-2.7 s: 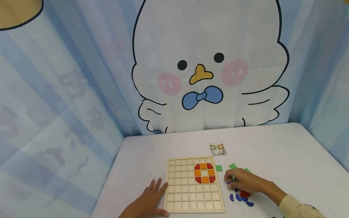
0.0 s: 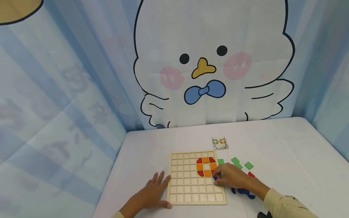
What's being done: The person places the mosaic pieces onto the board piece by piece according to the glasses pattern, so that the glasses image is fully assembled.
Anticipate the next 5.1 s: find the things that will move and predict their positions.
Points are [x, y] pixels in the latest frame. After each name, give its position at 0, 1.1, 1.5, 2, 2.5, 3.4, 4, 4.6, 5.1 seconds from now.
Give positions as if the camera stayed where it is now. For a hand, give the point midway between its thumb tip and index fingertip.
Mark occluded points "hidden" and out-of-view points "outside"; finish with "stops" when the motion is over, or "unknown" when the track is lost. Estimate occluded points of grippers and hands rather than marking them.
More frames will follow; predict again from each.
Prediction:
blue semicircle mosaic piece: [233, 191] [233, 191] [233, 191] [233, 191] [233, 191] [235, 188] [234, 186] [232, 182] [227, 180]
right hand: [213, 180] [216, 180] [215, 180] [219, 176] [229, 189] [231, 191] [231, 188] [228, 185] [223, 182]

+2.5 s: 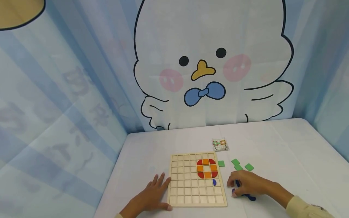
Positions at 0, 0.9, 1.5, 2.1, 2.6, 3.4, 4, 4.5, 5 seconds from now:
blue semicircle mosaic piece: [233, 191] [235, 190] [235, 187] [232, 184] [228, 182] [219, 187] [217, 190] stops
right hand: [229, 190] [232, 193] [232, 190] [228, 187] [224, 184] [217, 188] [214, 191] [216, 189] [218, 190]

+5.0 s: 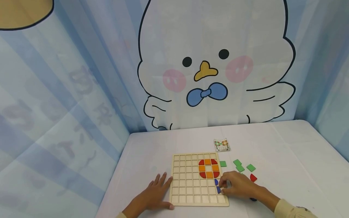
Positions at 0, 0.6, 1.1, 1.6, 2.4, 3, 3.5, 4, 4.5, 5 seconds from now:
blue semicircle mosaic piece: [241, 182] [241, 182] [241, 182] [241, 181] [238, 181] [229, 184] [217, 191] [213, 197] stops
right hand: [220, 190] [220, 188] [234, 182] [236, 183] [235, 184] [227, 184] [217, 192] [211, 199] stops

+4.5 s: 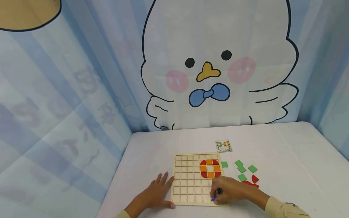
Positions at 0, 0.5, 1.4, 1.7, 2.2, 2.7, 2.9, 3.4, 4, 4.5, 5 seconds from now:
green square mosaic piece: [239, 163] [239, 163] [239, 163] [239, 163] [239, 163] [239, 163] [239, 163] [239, 163] [234, 162] [224, 162] [214, 163]
right hand: [212, 199] [214, 198] [228, 171] [235, 165] [237, 163] [237, 163] [237, 164] [236, 164] [230, 163] [223, 162] [213, 163]

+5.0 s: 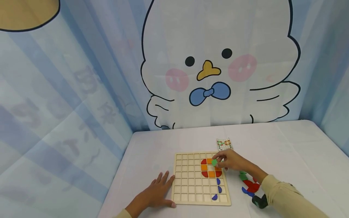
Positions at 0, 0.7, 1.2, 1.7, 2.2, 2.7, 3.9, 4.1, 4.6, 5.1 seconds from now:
green square mosaic piece: [215, 162] [202, 165] [198, 166] stops
green square mosaic piece: hidden [253, 167] [253, 167] [253, 167] [253, 167] [253, 167] [252, 166] [253, 166] [253, 167] [247, 164]
right hand: [214, 162] [202, 164] [199, 166] [198, 167] [198, 167] [199, 166] [250, 166] [252, 166] [251, 167] [245, 165]

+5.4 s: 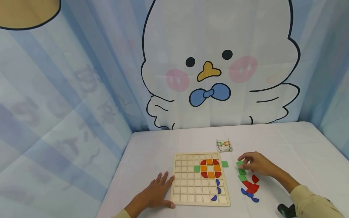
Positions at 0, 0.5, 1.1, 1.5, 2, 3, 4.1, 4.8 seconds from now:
green square mosaic piece: [240, 163] [229, 164] [216, 163] [210, 163] [203, 164] [192, 168] stops
right hand: [238, 164] [228, 164] [216, 162] [211, 162] [204, 163] [193, 166] stops

